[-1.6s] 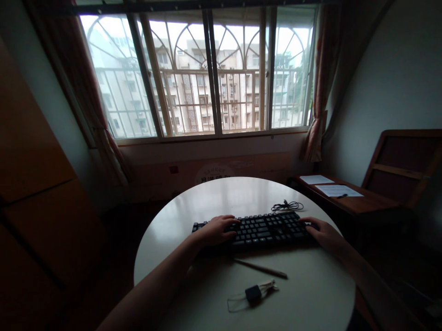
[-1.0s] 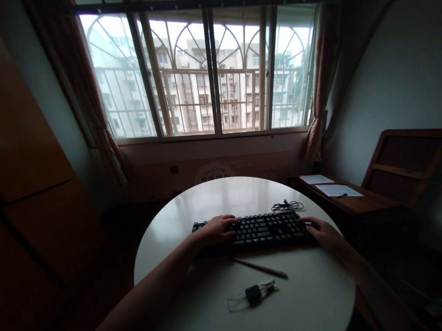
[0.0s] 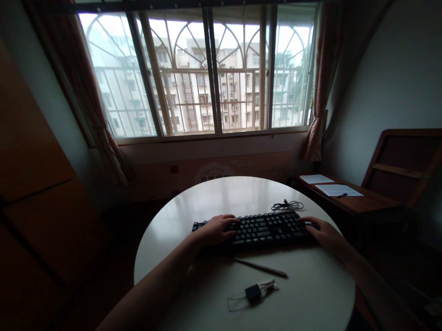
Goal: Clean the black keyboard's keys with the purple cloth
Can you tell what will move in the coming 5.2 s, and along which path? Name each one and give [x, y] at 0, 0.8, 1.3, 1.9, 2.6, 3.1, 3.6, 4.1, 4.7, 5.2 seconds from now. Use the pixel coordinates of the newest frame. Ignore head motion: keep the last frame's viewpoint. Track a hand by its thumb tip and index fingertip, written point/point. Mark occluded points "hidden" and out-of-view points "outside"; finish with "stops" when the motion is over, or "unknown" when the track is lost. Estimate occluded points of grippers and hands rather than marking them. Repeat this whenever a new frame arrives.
left hand: [235, 234]/[241, 222] [235, 234]/[241, 222] [235, 234]/[241, 223] [235, 234]/[241, 223] [235, 234]/[241, 223] [235, 234]/[241, 222] [234, 234]/[240, 222] [223, 225]/[227, 217] [202, 217]/[199, 221] [202, 221]/[200, 225]
right hand: [306, 226]/[299, 221] [306, 226]/[299, 220] [306, 226]/[298, 220] [306, 226]/[298, 220] [306, 225]/[299, 218] [306, 224]/[301, 216] [309, 227]/[301, 217] [306, 224]/[302, 213] [292, 216]/[288, 217] [206, 219]/[194, 221]

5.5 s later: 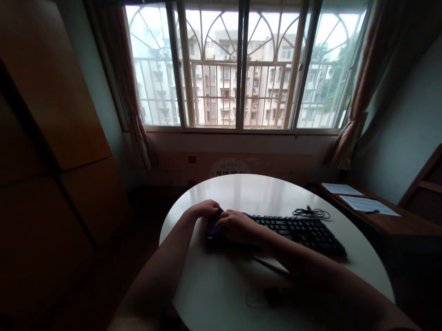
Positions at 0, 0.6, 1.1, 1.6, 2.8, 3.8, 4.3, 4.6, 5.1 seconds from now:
purple cloth: [215, 222] [241, 218] stops
right hand: [220, 231]/[213, 231] [216, 244]/[207, 240] [215, 245]/[204, 240] [213, 245]/[204, 239] [215, 246]/[206, 244] [215, 244]/[212, 243] [218, 244]/[215, 244] [217, 244]/[212, 244] [217, 244]/[216, 245]

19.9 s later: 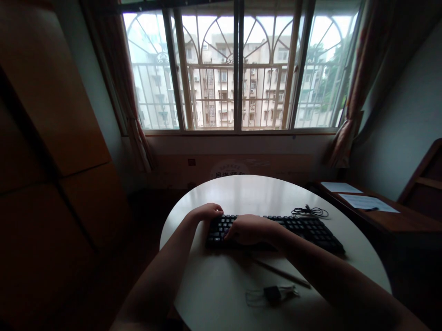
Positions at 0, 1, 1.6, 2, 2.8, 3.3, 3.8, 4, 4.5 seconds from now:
left hand: [222, 213]/[222, 215] [222, 213]/[222, 215] [222, 214]/[222, 216] [222, 213]/[222, 215] [236, 216]/[237, 218] stops
right hand: [234, 239]/[224, 240] [239, 245]/[227, 250] [247, 236]/[236, 239] [240, 240]/[229, 242] [231, 241]/[223, 243] [235, 244]/[229, 245] [258, 244]/[250, 244] [266, 244]/[261, 245] [259, 244]/[256, 247]

